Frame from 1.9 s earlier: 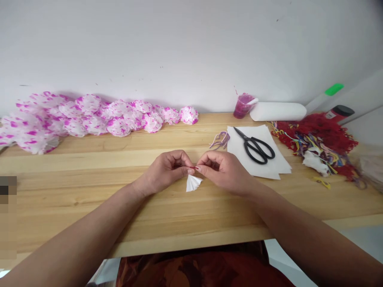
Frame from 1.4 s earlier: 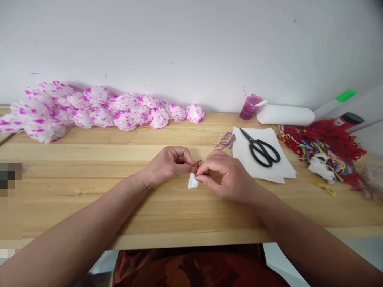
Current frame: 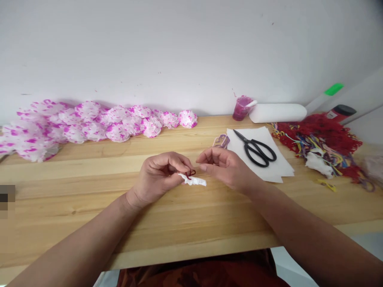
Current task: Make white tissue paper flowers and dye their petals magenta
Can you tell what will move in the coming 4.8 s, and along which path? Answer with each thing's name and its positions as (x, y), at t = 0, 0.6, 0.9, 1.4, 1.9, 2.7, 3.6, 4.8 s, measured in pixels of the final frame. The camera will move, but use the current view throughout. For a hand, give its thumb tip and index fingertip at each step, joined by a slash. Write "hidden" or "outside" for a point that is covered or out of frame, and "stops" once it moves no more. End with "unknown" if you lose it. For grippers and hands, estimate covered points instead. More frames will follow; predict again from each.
white pleated tissue paper: (193, 180) (190, 182) (193, 186) (198, 175) (188, 158) (183, 164) (180, 183) (191, 182)
short red yarn piece: (191, 173) (192, 171) (190, 171) (190, 167) (189, 163) (183, 169) (186, 174) (193, 168)
left hand: (192, 178)/(187, 175) (186, 171)/(185, 171) (183, 172)/(184, 171) (177, 168)/(178, 167) (174, 150)/(168, 152) (175, 148)/(170, 152) (191, 167)/(183, 159) (195, 176)/(191, 169)
right hand: (196, 170)/(198, 167) (202, 169)/(206, 171) (202, 165)/(206, 168) (205, 165)/(208, 167) (201, 170)/(198, 172) (202, 177)/(194, 181) (198, 167)/(200, 171) (189, 175)/(193, 171)

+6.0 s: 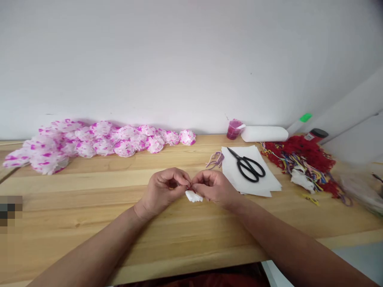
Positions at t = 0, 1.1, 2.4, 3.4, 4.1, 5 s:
white pleated tissue paper: (193, 195) (189, 180) (191, 178) (194, 180) (196, 180) (197, 177)
short red yarn piece: (191, 186) (184, 179) hidden (193, 182) (196, 183) (197, 179)
left hand: (190, 186)/(186, 187) (183, 167)/(178, 171) (191, 178)/(187, 167) (188, 175)/(187, 171) (189, 175)/(188, 179) (188, 175)/(187, 181)
right hand: (191, 186)/(195, 187) (195, 193)/(198, 195) (189, 183)/(193, 183) (194, 177)/(196, 174) (195, 177)/(198, 175) (199, 173)/(201, 171)

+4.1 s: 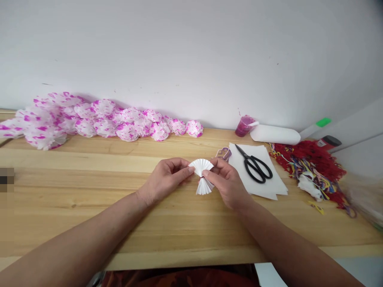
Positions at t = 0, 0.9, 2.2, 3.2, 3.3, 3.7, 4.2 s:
left hand: (195, 168)/(193, 172) (195, 168)/(192, 175) (189, 158)/(192, 166) (195, 164)/(195, 169) (196, 165)/(194, 171) (192, 160)/(193, 171) (196, 167)/(193, 173)

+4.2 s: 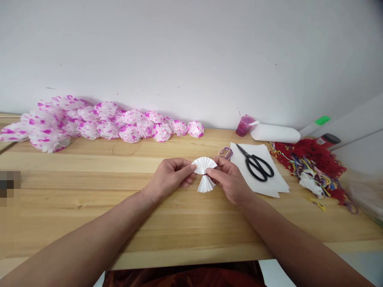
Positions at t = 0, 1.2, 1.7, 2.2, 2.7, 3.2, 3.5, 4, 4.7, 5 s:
white pleated tissue paper: (205, 172) (205, 171) (203, 172) (203, 176) (204, 172) (205, 166) (206, 165) (204, 164) (203, 167) (203, 168)
short red yarn piece: (205, 175) (205, 173) (203, 174) hidden hidden hidden hidden hidden (197, 166) (196, 165)
left hand: (200, 166)/(196, 172) (200, 166)/(196, 173) (199, 166)/(196, 173) (203, 170)/(201, 177) (201, 168)/(206, 175) (201, 170)/(206, 171) (202, 172)/(206, 170) (202, 173)/(202, 176) (201, 171)/(205, 175) (200, 170)/(204, 174)
right hand: (206, 168)/(207, 168) (206, 168)/(208, 167) (214, 165)/(215, 159) (203, 175)/(202, 173) (204, 174)/(204, 171) (207, 173)/(204, 169) (211, 174)/(205, 169) (208, 176)/(200, 172) stops

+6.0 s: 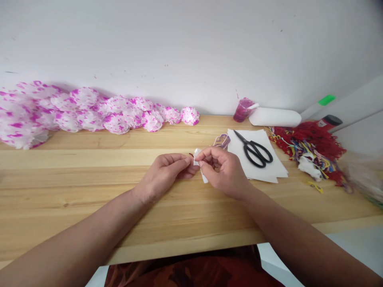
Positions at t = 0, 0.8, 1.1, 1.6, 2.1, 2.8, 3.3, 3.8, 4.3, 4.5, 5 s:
left hand: (195, 159)/(198, 167) (195, 163)/(198, 167) (195, 164)/(198, 167) (195, 163)/(198, 167) (198, 166)/(199, 167) (197, 161)/(198, 168) (198, 163)/(198, 168) stops

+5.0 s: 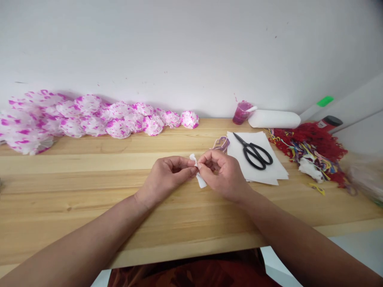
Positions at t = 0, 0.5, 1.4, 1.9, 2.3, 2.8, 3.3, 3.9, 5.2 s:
white pleated tissue paper: (197, 171) (197, 171) (198, 169) (199, 172) (198, 172) (198, 175) (198, 166) (196, 163) (198, 172)

